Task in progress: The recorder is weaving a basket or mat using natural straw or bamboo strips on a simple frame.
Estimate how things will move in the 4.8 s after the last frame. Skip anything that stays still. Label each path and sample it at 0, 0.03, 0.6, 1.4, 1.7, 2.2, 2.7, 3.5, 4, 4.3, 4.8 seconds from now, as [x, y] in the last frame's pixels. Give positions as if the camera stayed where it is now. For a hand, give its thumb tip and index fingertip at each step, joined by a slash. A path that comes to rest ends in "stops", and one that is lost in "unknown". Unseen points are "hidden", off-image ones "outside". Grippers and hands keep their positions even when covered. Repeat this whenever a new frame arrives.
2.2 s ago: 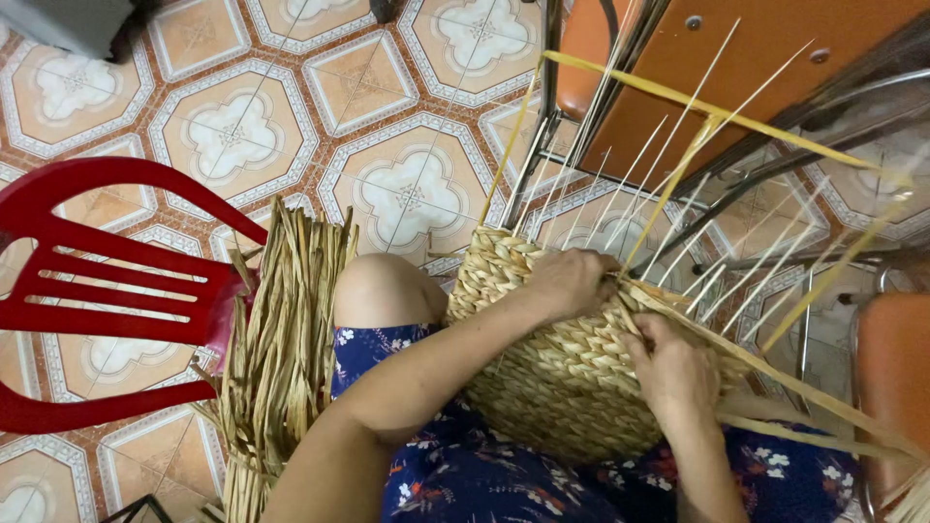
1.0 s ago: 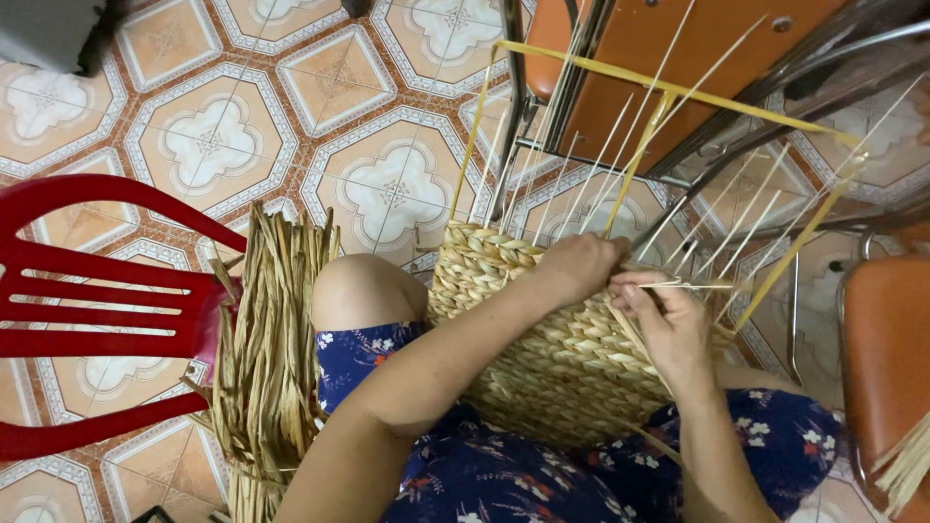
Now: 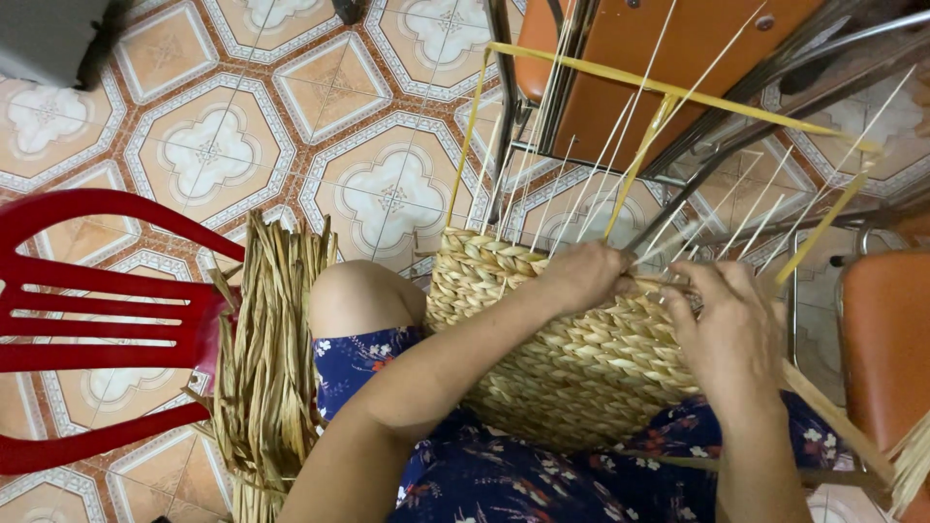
long pale straw strand: [806, 389] [816, 375] [790, 332] [813, 394] [813, 397] [815, 408] [794, 432] [729, 348] [830, 282] [840, 250] [851, 346]
left hand: [630, 289]/[618, 278] [629, 282]/[616, 275] [624, 268]/[634, 260] [616, 259]/[617, 250] [635, 278]/[642, 261] [636, 289]/[636, 280] [655, 297]/[655, 287] [660, 306]/[665, 302] [660, 289]/[645, 286] [650, 291]/[645, 286] [653, 289]/[655, 296]
right hand: [664, 288]/[672, 269] [663, 291]/[670, 275] [669, 284]/[659, 279] [663, 310]/[673, 308] [650, 329]/[652, 320] [664, 287]/[660, 275] [684, 309]/[697, 297] [752, 378]/[754, 365] [731, 333]/[724, 326] [683, 288]/[681, 273] [730, 323]/[754, 296]

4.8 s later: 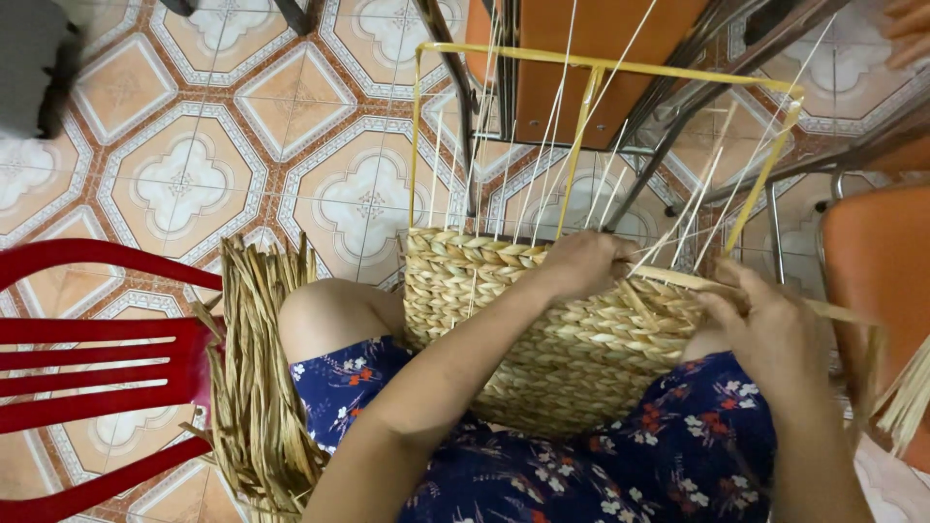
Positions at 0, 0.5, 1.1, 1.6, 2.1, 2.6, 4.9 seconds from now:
long pale straw strand: [821, 308] [795, 336] [793, 347] [798, 348] [807, 349] [697, 296] hidden
left hand: [626, 273]/[629, 280] [639, 265]/[639, 243] [640, 274]/[640, 270] [662, 264]/[658, 263] [495, 246]/[498, 229] [389, 249]/[411, 244] [251, 339]/[260, 339]
right hand: [702, 299]/[723, 269] [655, 322]/[668, 308] [664, 271]/[663, 267] [676, 290]/[683, 294] [726, 289]/[737, 270] [734, 268]/[726, 265] unknown

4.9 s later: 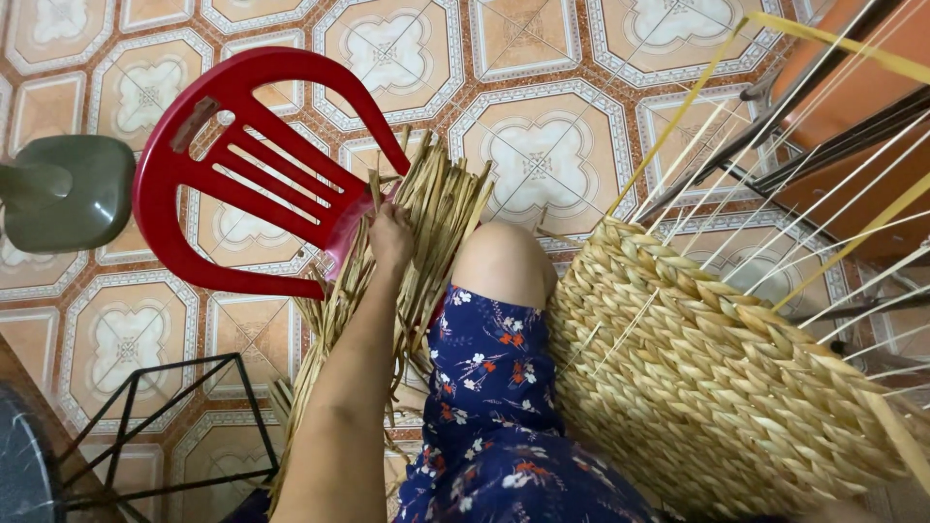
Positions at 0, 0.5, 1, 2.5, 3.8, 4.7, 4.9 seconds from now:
woven straw panel on yellow frame: hidden hidden [741, 331] [807, 326] [768, 315] [744, 317] [758, 319]
long pale straw strand: hidden hidden hidden outside outside [909, 450] [924, 472]
long tan straw strand: hidden hidden [373, 258] outside outside outside outside
left hand: [397, 208]/[402, 212] [415, 214]/[409, 214] [415, 211]/[419, 209] [865, 371]/[879, 360] [903, 367]/[892, 367] [879, 385]/[880, 377] [915, 383]/[908, 384]

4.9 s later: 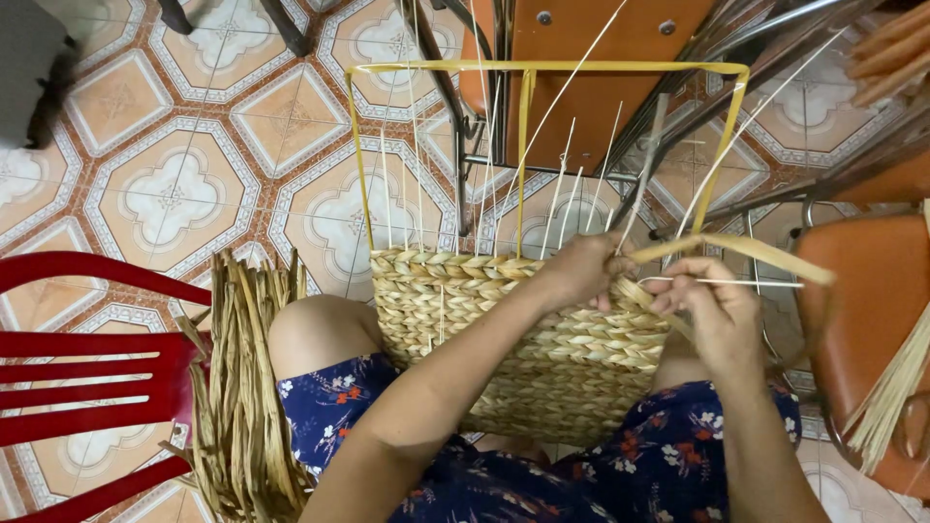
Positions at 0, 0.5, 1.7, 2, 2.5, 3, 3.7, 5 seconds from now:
long pale straw strand: [671, 320] [673, 318] [673, 278] [669, 282] [670, 309] [674, 302] [673, 307] [739, 180]
long tan straw strand: [756, 250] [684, 289] [758, 237] [692, 215] [757, 245] [704, 234] [695, 276] hidden
left hand: [631, 262]/[635, 263] [635, 254]/[639, 252] [647, 265]/[637, 263] [647, 262]/[646, 254] [652, 266]/[650, 265] [647, 261]/[648, 263] [666, 269]/[676, 269] [667, 279]/[652, 276]
right hand: [691, 270]/[681, 264] [695, 296]/[701, 295] [699, 275]/[705, 264] [671, 265]/[663, 251] [744, 250]/[739, 243] [690, 281]/[684, 275] [707, 282]/[716, 276] [672, 258]/[669, 238]

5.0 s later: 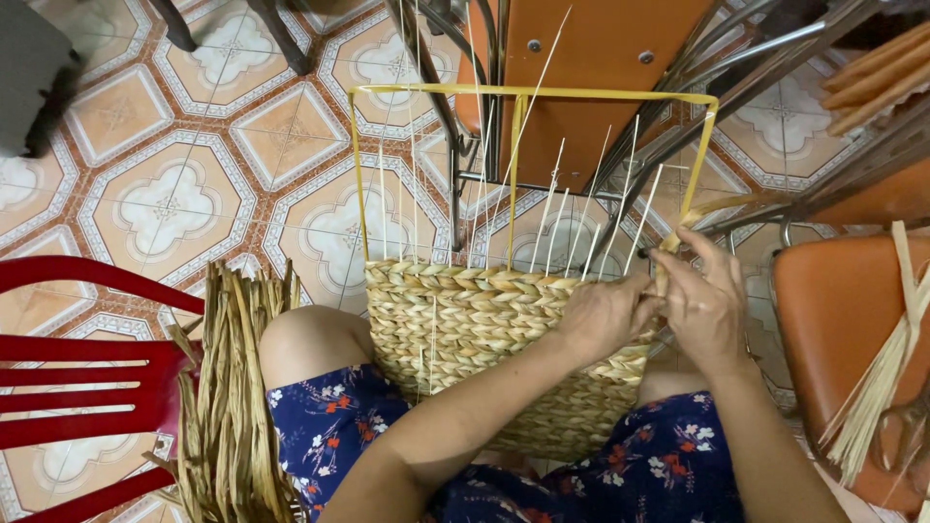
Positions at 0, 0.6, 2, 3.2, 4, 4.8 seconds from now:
long pale straw strand: [727, 206] [746, 164] [753, 167] [628, 239] [556, 256] [486, 222]
long tan straw strand: hidden [678, 317] [690, 295] [640, 406] [619, 378] [602, 402]
left hand: [656, 297]/[641, 294] [655, 280]/[647, 275] [676, 267]/[657, 279] [626, 311]/[630, 297] [615, 397]/[643, 415] [652, 286]/[650, 234]
right hand: [661, 277]/[659, 258] [673, 249]/[682, 233] [691, 312]/[687, 300] [676, 312]/[688, 284] [660, 274]/[665, 265] [650, 266]/[647, 266]

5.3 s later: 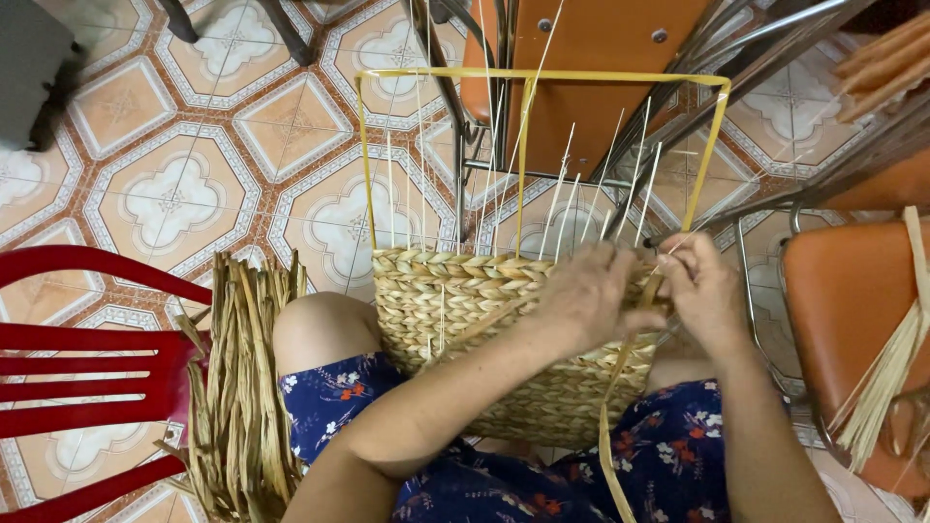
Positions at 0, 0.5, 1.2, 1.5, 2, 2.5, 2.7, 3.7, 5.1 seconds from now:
long pale straw strand: [509, 308] [545, 274] [625, 340] [593, 340] [596, 341] [518, 298] [522, 219] [476, 299] [482, 318]
long tan straw strand: [606, 407] [623, 359] [647, 289] [635, 194] [537, 268] [594, 272] [590, 271] [566, 268] [528, 290]
left hand: [636, 310]/[617, 271] [587, 220]/[609, 250] [642, 273]/[649, 250] [591, 276]/[590, 240] [514, 277]/[514, 250] [574, 268]/[578, 272] [565, 217]/[588, 241] [544, 281]/[544, 268] [597, 298]/[602, 271]
right hand: [666, 259]/[671, 254] [638, 263]/[638, 252] [641, 256]/[634, 252] [642, 269]/[630, 258] [647, 240]/[644, 237] [624, 286]/[619, 265] [623, 269]/[622, 262] [630, 257]/[630, 250] [607, 251]/[599, 248]

